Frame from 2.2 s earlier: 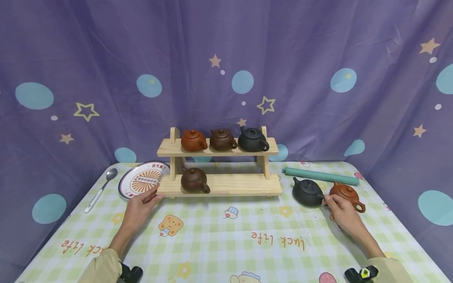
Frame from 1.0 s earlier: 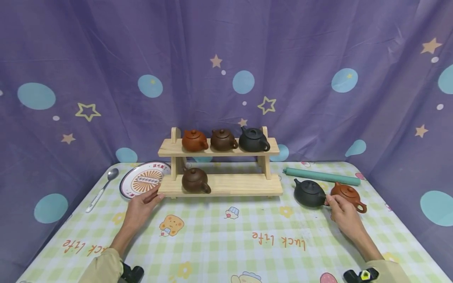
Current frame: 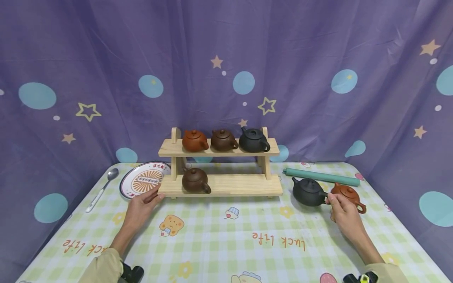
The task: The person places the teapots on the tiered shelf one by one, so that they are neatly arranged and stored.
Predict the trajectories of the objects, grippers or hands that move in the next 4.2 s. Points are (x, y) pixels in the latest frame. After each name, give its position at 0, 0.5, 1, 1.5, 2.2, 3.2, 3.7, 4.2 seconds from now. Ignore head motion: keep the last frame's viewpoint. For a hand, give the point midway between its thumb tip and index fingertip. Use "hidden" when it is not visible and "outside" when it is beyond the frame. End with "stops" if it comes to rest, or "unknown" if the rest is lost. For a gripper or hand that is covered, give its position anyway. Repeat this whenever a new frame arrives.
black clay teapot: (309, 192) (305, 190) (296, 188) (283, 186) (264, 185) (242, 183) (236, 183) (231, 183)
right hand: (323, 198) (321, 195) (312, 193) (298, 192) (278, 188) (255, 185) (248, 185) (244, 185)

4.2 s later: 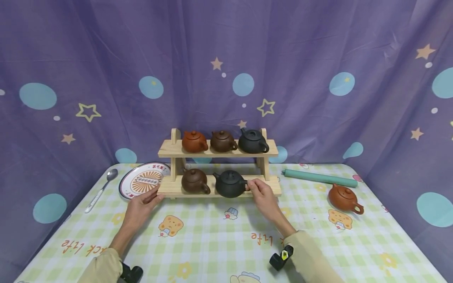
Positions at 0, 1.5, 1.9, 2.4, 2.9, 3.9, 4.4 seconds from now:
right hand: (243, 185) (235, 184) (236, 184) (246, 185) (265, 188) (308, 195) (328, 198)

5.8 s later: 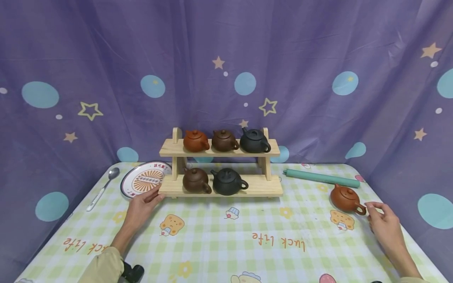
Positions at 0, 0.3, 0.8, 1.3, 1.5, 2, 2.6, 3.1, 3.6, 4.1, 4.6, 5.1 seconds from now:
red-brown clay teapot: (345, 198) (345, 198) (345, 199) (346, 199) (345, 199) (345, 199) (330, 197) (317, 193) (303, 189) (291, 186) (279, 185) (270, 183)
right hand: (362, 205) (362, 206) (358, 206) (355, 207) (355, 207) (356, 207) (342, 204) (329, 199) (316, 194) (302, 190) (291, 188) (281, 186)

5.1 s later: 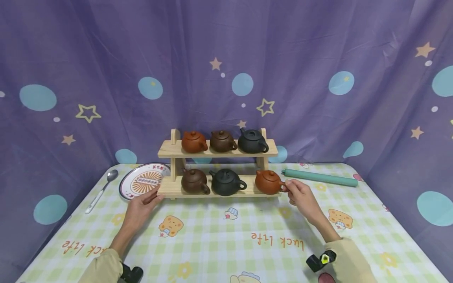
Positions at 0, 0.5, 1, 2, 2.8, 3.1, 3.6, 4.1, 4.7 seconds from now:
red-brown clay teapot: (268, 182) (262, 181) (259, 181) stops
left hand: (156, 189) (155, 190) (156, 190) (155, 190) (155, 190) (154, 189) (145, 184) (143, 194) unknown
right hand: (280, 186) (273, 184) (269, 183) (266, 183) (271, 182) (281, 184) (296, 188) (306, 195) unknown

